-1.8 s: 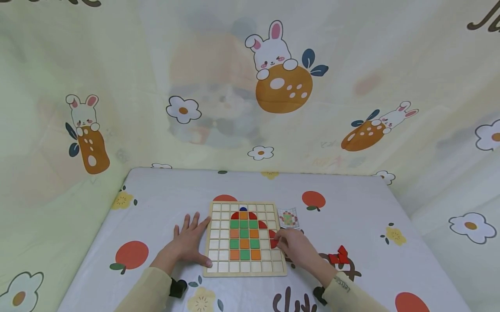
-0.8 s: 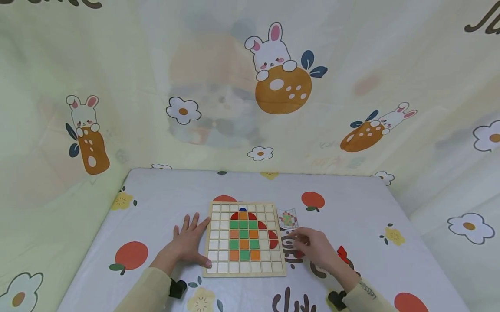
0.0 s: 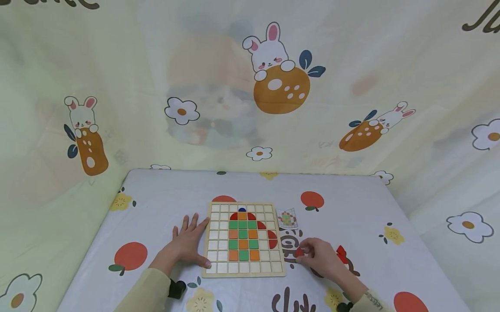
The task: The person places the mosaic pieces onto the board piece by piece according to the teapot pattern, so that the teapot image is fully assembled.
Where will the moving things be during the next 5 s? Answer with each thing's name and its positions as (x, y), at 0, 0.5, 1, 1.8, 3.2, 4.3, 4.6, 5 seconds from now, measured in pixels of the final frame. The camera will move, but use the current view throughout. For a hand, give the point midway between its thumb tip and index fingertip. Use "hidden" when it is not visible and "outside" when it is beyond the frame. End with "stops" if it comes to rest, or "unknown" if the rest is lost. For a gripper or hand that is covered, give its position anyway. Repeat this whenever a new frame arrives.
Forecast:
red quarter-circle mosaic tile: (299, 253) (299, 253) (298, 253) (299, 252) (281, 255) (265, 254) stops
right hand: (304, 250) (303, 251) (302, 251) (303, 251) (288, 254) (272, 254) stops

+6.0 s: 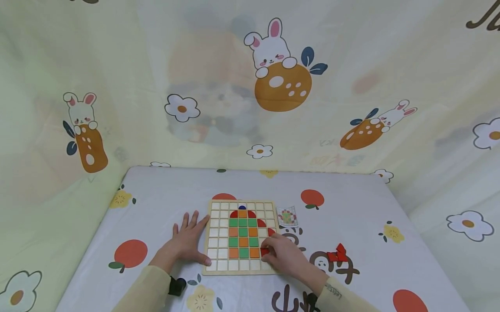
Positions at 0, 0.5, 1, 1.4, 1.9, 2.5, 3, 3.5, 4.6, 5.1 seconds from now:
red quarter-circle mosaic tile: (332, 256) (332, 256) (332, 256) (332, 256) (332, 256) (332, 256) (331, 257) (327, 255) (328, 253) (302, 241)
right hand: (269, 251) (276, 253) (290, 250) (332, 241) (348, 242) (345, 244) (334, 255) (331, 253) (330, 251) (306, 239)

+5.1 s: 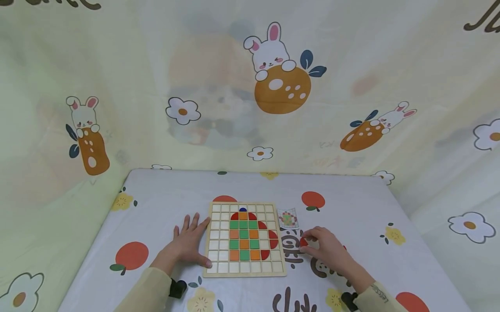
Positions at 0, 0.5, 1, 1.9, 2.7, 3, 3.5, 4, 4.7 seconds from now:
red quarter-circle mosaic tile: (303, 243) (258, 234) (228, 233) (214, 232) stops
right hand: (307, 241) (264, 233) (234, 234) (222, 234) (224, 233) (225, 232) (228, 232) (246, 221) (327, 230)

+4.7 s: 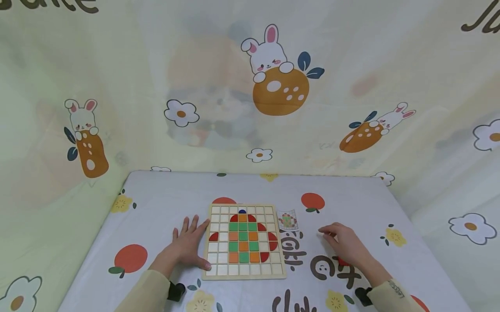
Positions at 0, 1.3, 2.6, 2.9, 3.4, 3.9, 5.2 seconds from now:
red quarter-circle mosaic tile: hidden (343, 251) (326, 240) (300, 233) (260, 231) (233, 235) (222, 237)
right hand: (326, 232) (346, 247) (331, 239) (306, 233) (266, 230) (242, 233) (230, 234)

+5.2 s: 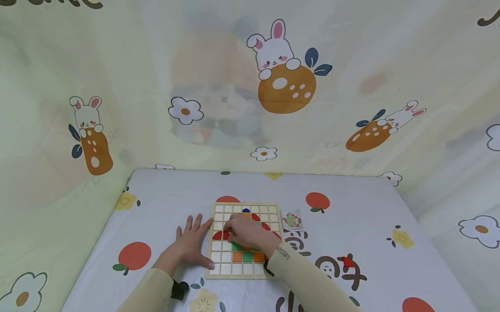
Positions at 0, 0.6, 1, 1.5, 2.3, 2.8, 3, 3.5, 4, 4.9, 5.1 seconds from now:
red quarter-circle mosaic tile: (348, 262) (348, 262) (348, 262) (348, 262) (348, 262) (348, 265) (348, 264) (348, 264) (338, 258) (249, 241) (242, 241)
right hand: (234, 233) (237, 232) (259, 227) (309, 230) (350, 260) (349, 262) (349, 262) (352, 261) (341, 254) (256, 237) (249, 237)

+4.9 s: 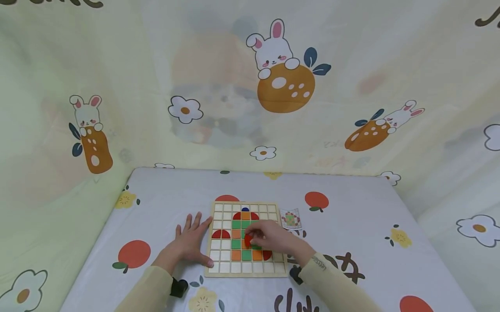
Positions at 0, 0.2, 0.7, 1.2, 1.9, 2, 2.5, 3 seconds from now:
red quarter-circle mosaic tile: (248, 240) (241, 240) (228, 243) stops
right hand: (255, 235) (248, 235) (235, 239) (232, 239) (234, 242) (234, 242) (235, 241) (263, 231)

